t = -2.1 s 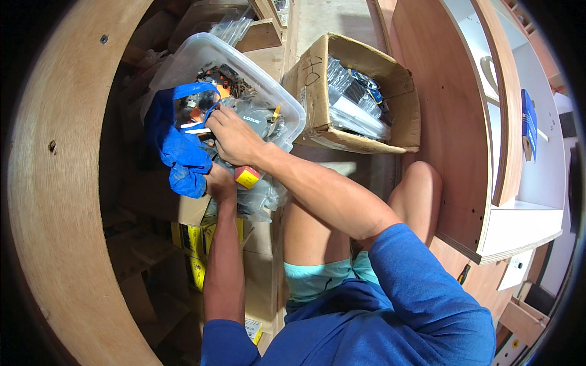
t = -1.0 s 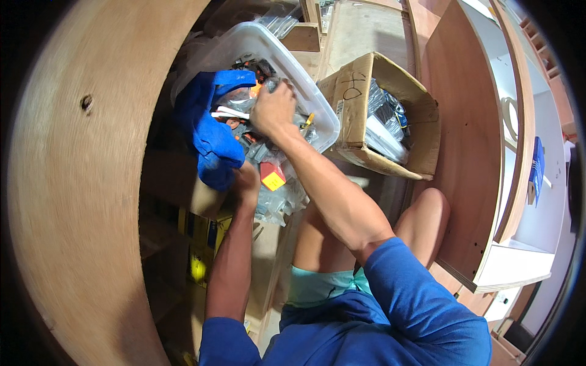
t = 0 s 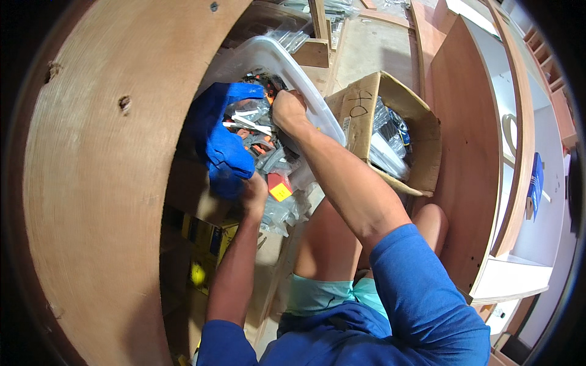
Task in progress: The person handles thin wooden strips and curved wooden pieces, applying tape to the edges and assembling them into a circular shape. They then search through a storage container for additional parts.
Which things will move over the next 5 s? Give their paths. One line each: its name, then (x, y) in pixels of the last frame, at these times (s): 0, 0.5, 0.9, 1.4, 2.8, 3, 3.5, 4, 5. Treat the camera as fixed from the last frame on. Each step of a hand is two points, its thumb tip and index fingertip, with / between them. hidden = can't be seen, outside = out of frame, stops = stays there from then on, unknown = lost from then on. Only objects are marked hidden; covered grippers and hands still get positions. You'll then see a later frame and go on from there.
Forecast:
clear plastic storage bin: (267, 117) (268, 118) (265, 119) (274, 118) (256, 117) (254, 114) (242, 103) (235, 107) (269, 117)
blue cloth bag: (222, 142) (220, 143) (218, 144) (227, 143) (209, 124) (211, 117) (202, 96) (199, 110) (223, 136)
metal bolt: hidden hidden hidden (280, 100) (485, 255) (532, 253) (523, 287) stops
left hand: (248, 168)/(232, 155) (248, 168)/(233, 156) (246, 165)/(235, 154) (249, 164)/(242, 152) (225, 149)/(224, 150) (222, 145)/(220, 146) (225, 131)/(217, 135) (215, 138)/(212, 146) (244, 157)/(231, 146)
right hand: (276, 104)/(279, 103) (279, 108)/(281, 109) (279, 108)/(280, 108) (277, 103)/(283, 97) (485, 251)/(490, 241) (520, 258)/(521, 257) (520, 291)/(521, 284) (534, 292)/(538, 279) (291, 134)/(283, 119)

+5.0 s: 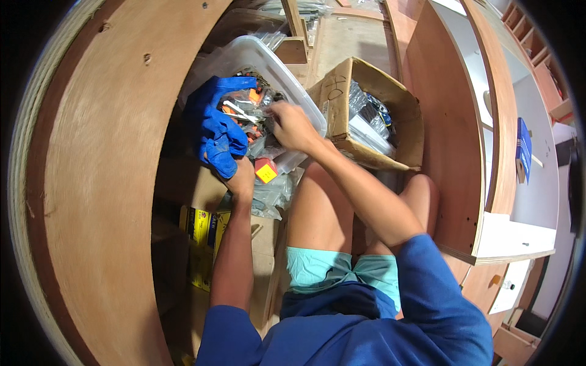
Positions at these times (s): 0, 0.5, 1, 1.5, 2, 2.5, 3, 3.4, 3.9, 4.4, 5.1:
clear plastic storage bin: (256, 110) (258, 105) (253, 107) (256, 111) (254, 108) (255, 104) (218, 112) (251, 105) (254, 107) (257, 109) (255, 103)
blue cloth bag: (215, 130) (219, 118) (214, 121) (212, 129) (221, 125) (223, 116) (193, 125) (201, 118) (204, 133) (205, 135) (192, 102)
metal bolt: hidden hidden hidden (251, 80) (311, 66) (451, 135) (520, 204) (521, 218) (521, 235) (521, 251) (521, 251)
left hand: (236, 149)/(224, 139) (235, 143)/(223, 131) (234, 142)/(221, 134) (239, 148)/(223, 137) (234, 148)/(220, 140) (232, 146)/(229, 150) (207, 142)/(204, 147) (219, 136)/(221, 142) (223, 146)/(227, 153) (226, 150)/(229, 154) (182, 128)/(188, 124)
right hand: (277, 120)/(269, 108) (248, 87)/(255, 85) (248, 92)/(258, 82) (257, 81)/(259, 78) (311, 72)/(301, 73) (355, 130)/(352, 88) (517, 224)/(525, 210) (524, 247)/(523, 243) (510, 233)/(510, 228) (504, 232)/(504, 227) (501, 229)/(500, 227)

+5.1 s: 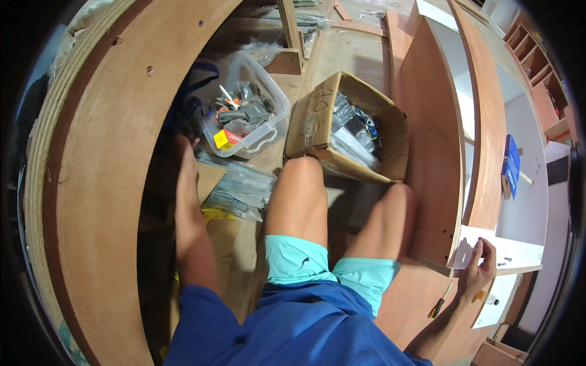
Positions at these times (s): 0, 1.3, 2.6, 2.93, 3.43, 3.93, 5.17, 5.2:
blue cloth bag: (186, 105) (258, 92) stops
clear plastic lid: (243, 35) (243, 35) (248, 20) (248, 84) (236, 83) (236, 78) (242, 100) (245, 98)
left hand: (175, 129)/(182, 125) (255, 96)/(236, 79) (236, 34)/(227, 26) (218, 132)/(216, 113) (218, 138)/(215, 125) (216, 135)/(212, 117) (229, 95)/(212, 104) (231, 93)/(213, 101)
right hand: (481, 242)/(480, 240) (475, 242)/(472, 245) (471, 239)/(469, 248) (473, 240)/(470, 248) (471, 237)/(470, 243) (473, 239)/(471, 246) (468, 237)/(465, 244) (468, 237)/(466, 243)

